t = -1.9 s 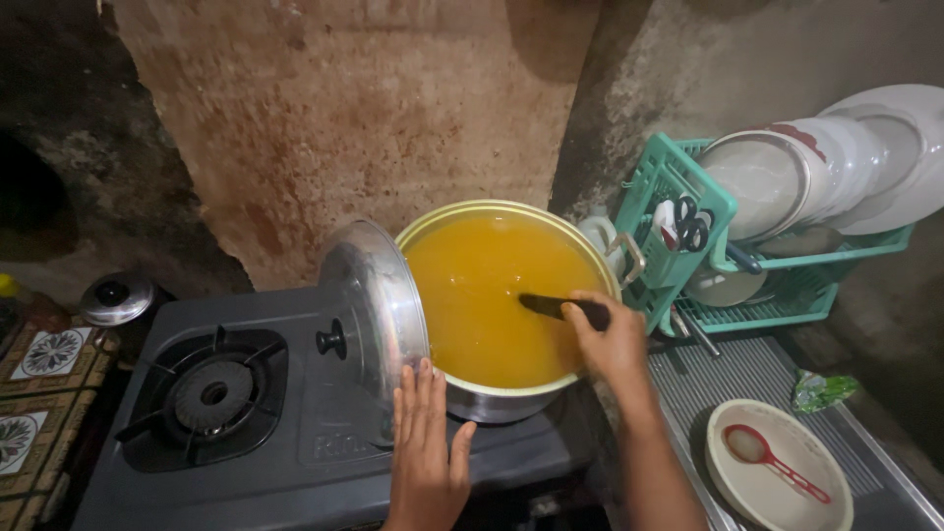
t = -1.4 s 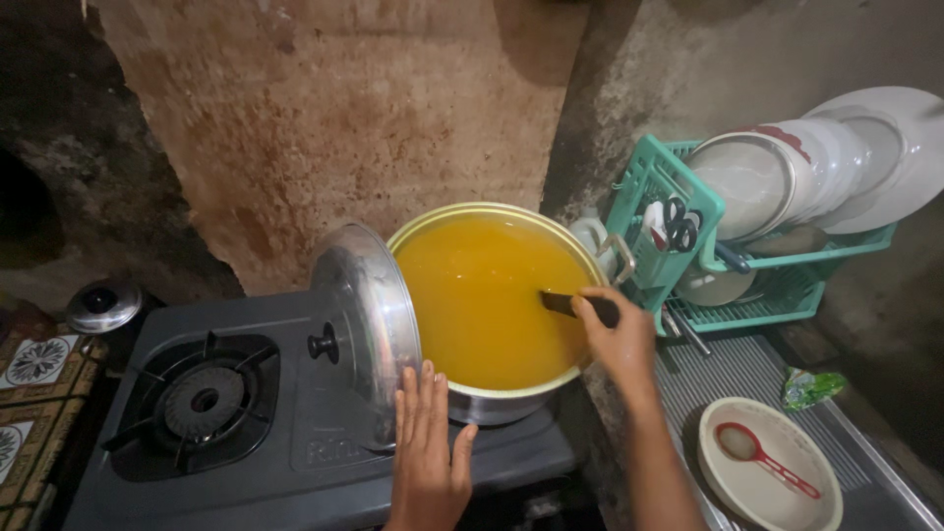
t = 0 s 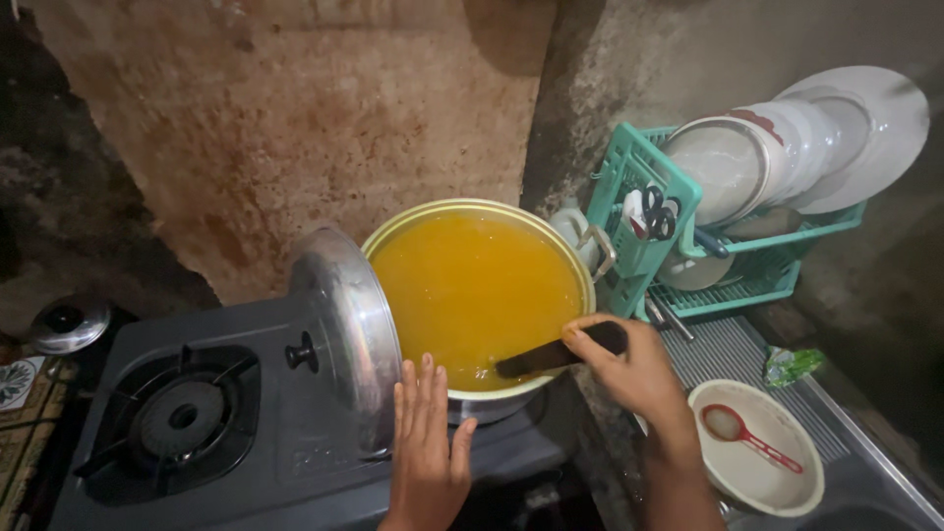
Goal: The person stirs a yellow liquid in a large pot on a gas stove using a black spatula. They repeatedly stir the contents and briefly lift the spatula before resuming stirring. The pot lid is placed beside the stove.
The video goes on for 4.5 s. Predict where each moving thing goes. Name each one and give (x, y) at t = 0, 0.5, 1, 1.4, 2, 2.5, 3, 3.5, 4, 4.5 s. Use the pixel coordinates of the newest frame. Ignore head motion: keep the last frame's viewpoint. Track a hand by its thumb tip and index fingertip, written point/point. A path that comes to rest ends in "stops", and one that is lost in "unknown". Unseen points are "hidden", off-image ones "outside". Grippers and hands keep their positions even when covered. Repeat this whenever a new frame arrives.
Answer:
black spatula: (513, 366) (564, 317) (527, 294) (477, 307) (488, 349) (523, 310) (529, 297) (465, 318) (496, 365) (532, 326)
right hand: (570, 336)/(570, 328) (591, 312)/(599, 299) (545, 292)/(554, 281) (500, 310)/(505, 293) (533, 338)/(531, 327) (563, 308)/(568, 297) (551, 293)/(558, 281) (490, 323)/(495, 307) (545, 351)/(543, 341) (572, 322)/(578, 308)

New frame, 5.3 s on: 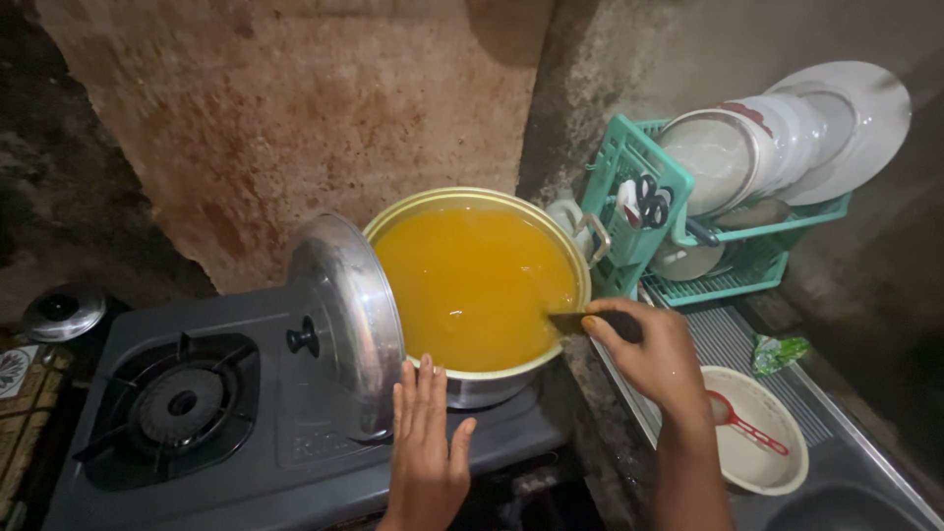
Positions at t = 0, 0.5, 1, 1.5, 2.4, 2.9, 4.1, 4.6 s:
black spatula: (565, 322) (531, 331) (526, 303) (510, 316) (507, 312) (492, 319) (184, 316) (109, 344)
metal pot lid with black knob: (344, 327) (344, 327) (344, 327) (344, 327) (344, 327) (344, 327) (344, 327) (327, 350)
left hand: (465, 420)/(435, 368) (493, 424)/(489, 393) (550, 398)/(564, 370) (535, 394)/(541, 371) (533, 385)/(539, 363) (519, 398)/(525, 377) (173, 452)/(218, 424) (105, 475)/(154, 447)
right hand: (589, 324)/(593, 305) (590, 352)/(588, 331) (556, 405)/(566, 392) (541, 404)/(548, 393) (538, 394)/(543, 383) (527, 408)/(537, 389) (219, 470)/(212, 462) (244, 378)/(244, 347)

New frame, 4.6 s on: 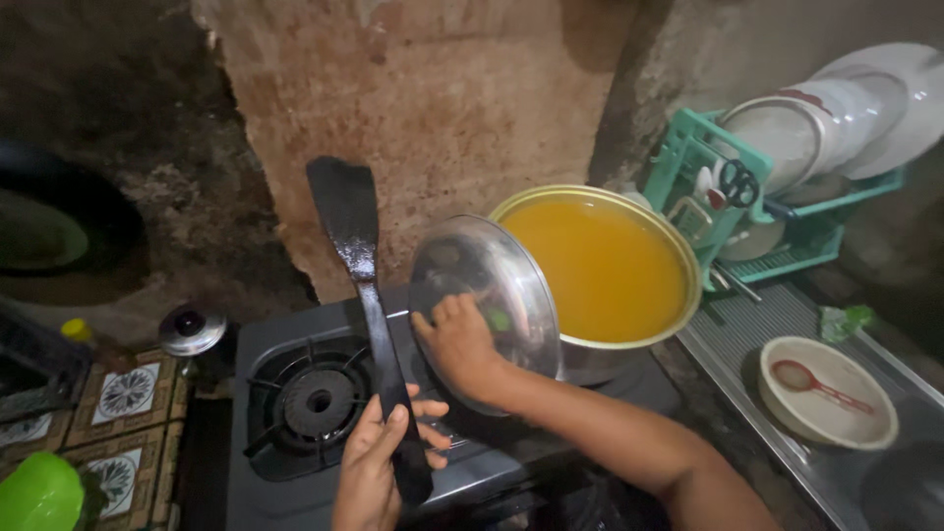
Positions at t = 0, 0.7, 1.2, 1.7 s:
black spatula: (372, 310) (370, 304) (442, 297) (471, 292)
metal pot lid with black knob: (484, 313) (477, 287) (574, 216) (566, 239)
left hand: (401, 407)/(416, 388) (403, 402)/(418, 377) (458, 365)/(476, 351) (487, 356)/(502, 347)
right hand: (439, 338)/(429, 315) (444, 282)/(437, 269) (581, 183)/(580, 158) (567, 208)/(562, 189)

